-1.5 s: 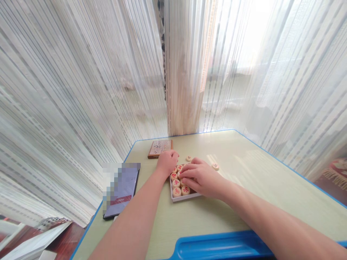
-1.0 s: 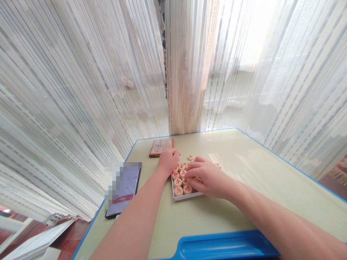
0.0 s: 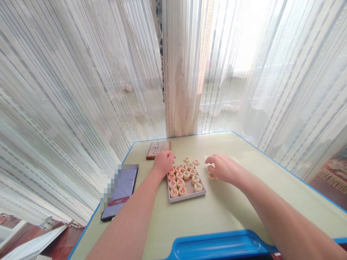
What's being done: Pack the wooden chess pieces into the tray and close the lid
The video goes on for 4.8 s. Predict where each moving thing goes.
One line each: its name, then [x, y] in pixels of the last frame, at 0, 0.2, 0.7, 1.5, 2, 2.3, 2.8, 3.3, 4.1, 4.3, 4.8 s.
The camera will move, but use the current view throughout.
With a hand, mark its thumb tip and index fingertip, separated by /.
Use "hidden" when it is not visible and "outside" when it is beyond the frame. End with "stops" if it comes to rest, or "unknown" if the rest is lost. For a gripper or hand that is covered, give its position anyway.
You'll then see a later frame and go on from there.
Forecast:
round wooden chess piece: [213, 166] [213, 165] [210, 162] [193, 183] [193, 184] [192, 183] [190, 183] [191, 181] [188, 183] stops
right hand: [213, 166]/[206, 165] [216, 167]/[209, 168] [212, 164]/[207, 162] [189, 182]/[188, 186] [191, 185]/[194, 191] [192, 184]/[187, 190] [189, 187]/[189, 189] [189, 185]/[189, 185] [189, 184]/[186, 183] [189, 184]/[188, 184] [191, 182]/[186, 185]

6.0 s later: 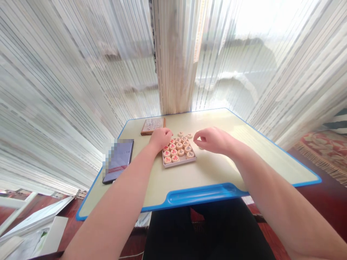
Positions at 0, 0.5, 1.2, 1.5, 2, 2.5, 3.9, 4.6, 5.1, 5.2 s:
round wooden chess piece: [202, 147] [202, 147] [202, 147] [202, 147] [197, 139] [187, 142] [181, 151] stops
left hand: [170, 133]/[173, 137] [169, 133]/[172, 137] [168, 132]/[171, 136] [168, 132]/[171, 136] [166, 130]/[170, 134] stops
right hand: [199, 141]/[195, 142] [192, 149]/[185, 152] [205, 142]/[200, 140] [200, 138]/[194, 139] [196, 138]/[195, 139] [184, 142]/[179, 139] [186, 149]/[179, 151] [187, 148]/[180, 146] [189, 134]/[185, 135] [191, 135]/[185, 135]

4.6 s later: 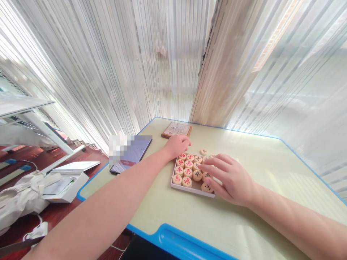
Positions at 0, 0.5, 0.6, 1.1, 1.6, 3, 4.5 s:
round wooden chess piece: hidden [214, 155] [214, 156] [216, 152] [213, 157] [197, 185] [196, 185]
right hand: [206, 177]/[198, 169] [215, 157]/[209, 155] [216, 159]/[209, 155] [215, 154]/[210, 149] [214, 161]/[207, 151] [203, 193]/[192, 185] [200, 193]/[196, 193]

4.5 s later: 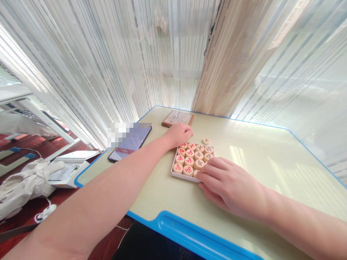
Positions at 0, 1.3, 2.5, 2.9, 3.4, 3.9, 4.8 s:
round wooden chess piece: [206, 142] [206, 142] [198, 165] [198, 172] [197, 174] [198, 173] [204, 157]
right hand: [202, 182]/[197, 182] [200, 182]/[201, 186] [203, 167]/[199, 163] [201, 172]/[201, 180] [202, 173]/[195, 173] [202, 170]/[194, 168] [209, 174]/[206, 137]

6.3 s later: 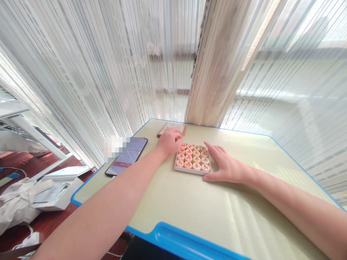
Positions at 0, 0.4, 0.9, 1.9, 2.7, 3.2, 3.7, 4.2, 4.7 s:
left hand: [179, 138]/[182, 141] [178, 145]/[182, 147] [182, 150]/[184, 151] [183, 150]/[182, 150] [180, 140]/[178, 145] [178, 139]/[177, 145] [178, 141]/[178, 145] [175, 143]/[185, 147] [175, 142]/[184, 146]
right hand: [203, 176]/[203, 140] [204, 176]/[204, 141] [204, 174]/[203, 143] [204, 175]/[201, 143] [206, 161]/[200, 148] [206, 161]/[200, 148] [206, 160]/[199, 148] [207, 157]/[201, 146] [208, 160]/[202, 145]

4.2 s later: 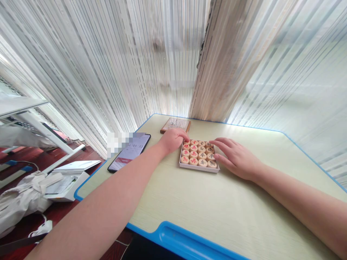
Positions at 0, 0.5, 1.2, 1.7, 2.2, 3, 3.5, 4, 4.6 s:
right hand: [214, 154]/[207, 142] [215, 157]/[208, 141] [212, 174]/[208, 138] [214, 167]/[208, 148] [221, 175]/[216, 169] [217, 176]/[212, 172] [214, 172]/[214, 170] [211, 171]/[222, 179] [209, 166]/[212, 163]

